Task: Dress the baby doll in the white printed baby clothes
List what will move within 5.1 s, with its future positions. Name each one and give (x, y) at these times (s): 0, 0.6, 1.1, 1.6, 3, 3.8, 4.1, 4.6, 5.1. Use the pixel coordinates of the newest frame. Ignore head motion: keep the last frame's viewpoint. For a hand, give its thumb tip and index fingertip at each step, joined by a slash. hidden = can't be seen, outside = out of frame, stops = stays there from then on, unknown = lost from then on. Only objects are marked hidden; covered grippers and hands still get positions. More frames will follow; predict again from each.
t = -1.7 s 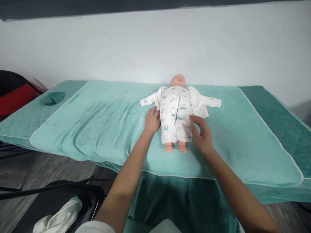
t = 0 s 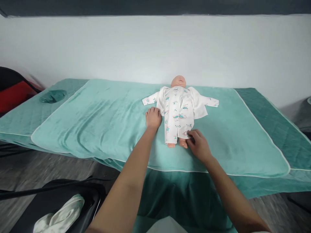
left hand: (158, 113)/(160, 112) (158, 113)/(160, 112) (158, 113)/(159, 112) (158, 113)/(160, 112) (168, 88)/(166, 90) (163, 105)/(164, 103) (169, 119)/(173, 112) (174, 114)/(175, 110) (167, 116)/(166, 120)
right hand: (189, 138)/(187, 136) (188, 147)/(185, 145) (184, 143)/(180, 142) (183, 139)/(183, 143) (182, 87)/(184, 90) (193, 106)/(190, 104) (188, 121)/(185, 118) (184, 119)/(182, 118) (185, 122)/(183, 121)

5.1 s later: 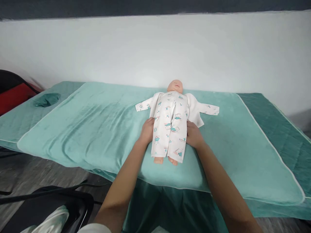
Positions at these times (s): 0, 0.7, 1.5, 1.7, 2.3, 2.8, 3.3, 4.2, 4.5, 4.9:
white printed baby pants: (171, 126) (170, 126) (175, 125) (177, 123) (174, 122) stops
white printed baby shirt: (190, 106) (190, 109) (193, 109) (194, 108) (190, 106) (183, 107) (176, 109) (173, 109) (173, 111) (173, 112)
left hand: (160, 125)/(159, 129) (150, 119)/(149, 117) (168, 124)/(164, 117) (169, 124)/(167, 118) (149, 114)/(152, 112) (156, 108)/(155, 110) (159, 102)/(157, 101) (165, 90)/(165, 89) (169, 90)/(169, 91) (168, 91)/(168, 92)
right hand: (179, 132)/(177, 131) (199, 122)/(202, 121) (208, 121)/(208, 119) (207, 121)/(209, 121) (196, 113)/(200, 110) (189, 94)/(187, 92) (180, 95)/(179, 92) (179, 94)/(178, 92) stops

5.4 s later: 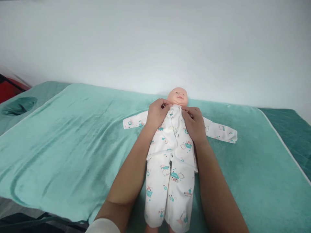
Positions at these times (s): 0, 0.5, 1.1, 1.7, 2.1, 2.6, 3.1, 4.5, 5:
left hand: (170, 106)/(171, 106) (171, 107)/(171, 107) (171, 104)/(170, 105) (177, 106)/(176, 108) (178, 106)/(177, 108) (177, 105)/(177, 107) (177, 107)/(176, 109) (174, 110)/(174, 111) (175, 112)/(173, 113)

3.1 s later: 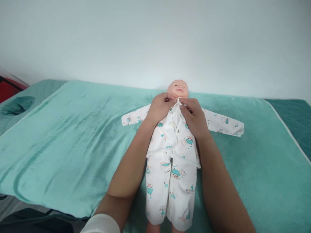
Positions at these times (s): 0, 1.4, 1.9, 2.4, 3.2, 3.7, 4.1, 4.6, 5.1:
right hand: (182, 106)/(177, 101) (182, 107)/(178, 103) (183, 107)/(178, 108) (184, 107)/(179, 107) (184, 107)/(179, 106) (183, 107)/(178, 105) (184, 108)/(179, 107) (183, 107)/(179, 110) (182, 106)/(178, 112)

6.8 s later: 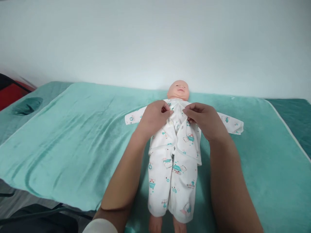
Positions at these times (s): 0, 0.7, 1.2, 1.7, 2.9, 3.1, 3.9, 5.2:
white printed baby shirt: (176, 125) (175, 126) (174, 126) (175, 126) (175, 127) (175, 128) (175, 126) (174, 134)
left hand: (171, 113)/(170, 114) (180, 112)/(177, 113) (184, 113)/(175, 111) (178, 117)/(174, 114) (177, 133)/(175, 132) (176, 133)/(174, 132) (178, 136)/(171, 133) (151, 153)/(151, 153)
right hand: (184, 112)/(186, 115) (180, 113)/(180, 113) (178, 118)/(176, 115) (173, 127)/(178, 120) (177, 134)/(178, 131) (175, 136)/(177, 131) (173, 140)/(173, 132) (174, 152)/(169, 147)

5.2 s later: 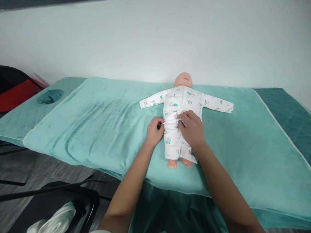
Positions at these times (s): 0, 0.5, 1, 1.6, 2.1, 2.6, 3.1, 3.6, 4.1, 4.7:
left hand: (163, 125)/(164, 124) (151, 114)/(148, 108) (141, 108)/(143, 99) (140, 110)/(138, 99) (142, 117)/(140, 107) (142, 119)/(143, 112) (141, 119)/(143, 113) (141, 118)/(144, 114) stops
right hand: (182, 120)/(178, 118) (195, 119)/(194, 115) (225, 110)/(230, 105) (227, 116)/(232, 109) (181, 164)/(179, 158) (177, 157)/(178, 156) (177, 161)/(178, 162) (184, 167)/(179, 161) (190, 166)/(197, 170) (184, 166)/(184, 161)

